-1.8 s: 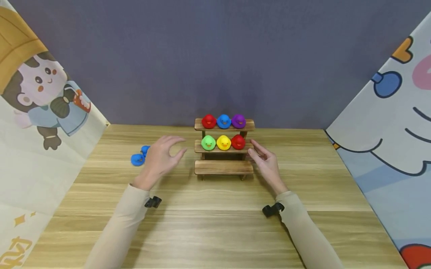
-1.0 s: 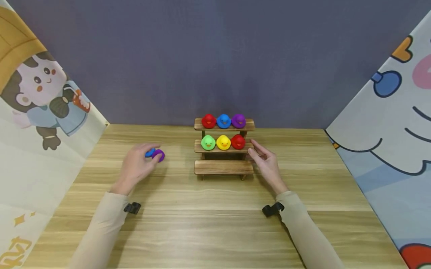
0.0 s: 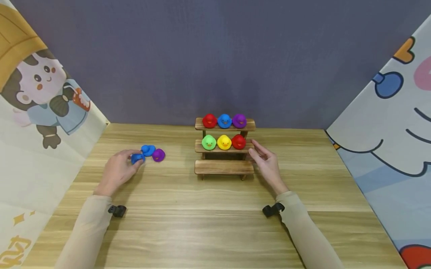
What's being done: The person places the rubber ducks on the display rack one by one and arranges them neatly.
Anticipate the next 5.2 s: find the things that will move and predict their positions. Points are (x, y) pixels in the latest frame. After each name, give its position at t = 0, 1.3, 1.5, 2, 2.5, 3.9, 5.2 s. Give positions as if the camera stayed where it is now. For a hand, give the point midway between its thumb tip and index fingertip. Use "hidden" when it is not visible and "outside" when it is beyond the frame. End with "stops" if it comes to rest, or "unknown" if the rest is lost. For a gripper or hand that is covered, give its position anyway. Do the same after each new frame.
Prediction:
blue rubber duck: (138, 158) (142, 156) (147, 155) (162, 159) (178, 160) (207, 164) (209, 164)
left hand: (140, 157) (143, 155) (147, 155) (163, 160) (180, 161) (209, 166) (213, 166)

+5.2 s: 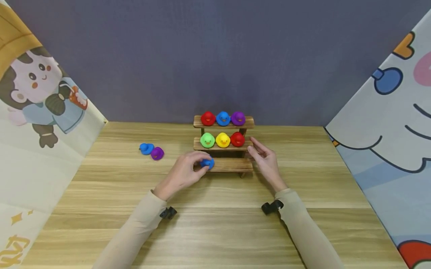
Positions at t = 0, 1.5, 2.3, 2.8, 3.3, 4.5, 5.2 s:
purple rubber duck: (157, 153) (157, 153) (157, 153) (157, 153) (158, 153) (165, 153) (174, 153)
left hand: (212, 165) (191, 158) (162, 151) (158, 152) (157, 154) (165, 153) (174, 155)

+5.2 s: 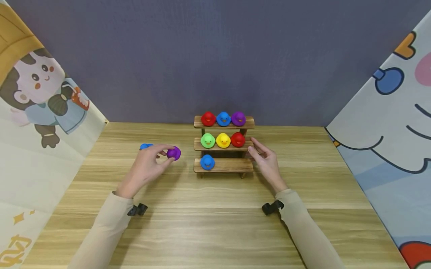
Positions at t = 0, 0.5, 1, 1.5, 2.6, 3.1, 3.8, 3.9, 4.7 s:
purple rubber duck: (174, 153) (184, 154) (199, 156) (215, 158) (222, 161) stops
left hand: (174, 155) (186, 156) (201, 157) (218, 160) (228, 162) (228, 164) (228, 164) (228, 164) (223, 159)

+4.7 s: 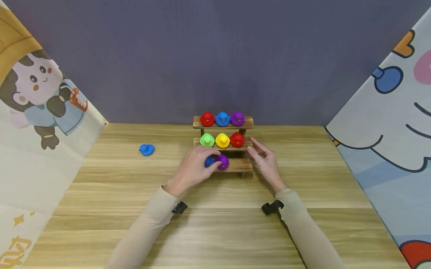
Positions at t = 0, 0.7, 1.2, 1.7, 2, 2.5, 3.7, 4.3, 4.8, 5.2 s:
blue rubber duck: (147, 149) (147, 149) (147, 149) (147, 149) (147, 149) (147, 149) (146, 152) (149, 153) (154, 153) (162, 153)
left hand: (222, 159) (208, 157) (197, 156) (183, 154) (170, 149) (152, 147) (147, 152) (150, 154) (154, 153) (164, 154)

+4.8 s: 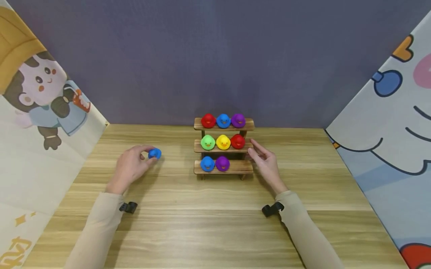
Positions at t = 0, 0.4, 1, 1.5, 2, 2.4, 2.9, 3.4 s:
blue rubber duck: (155, 154) (163, 154) (185, 157) (208, 162) (225, 163) (231, 163) (239, 163) (238, 163)
left hand: (155, 154) (165, 155) (186, 160) (210, 165) (228, 166) (235, 165) (242, 164) (242, 164)

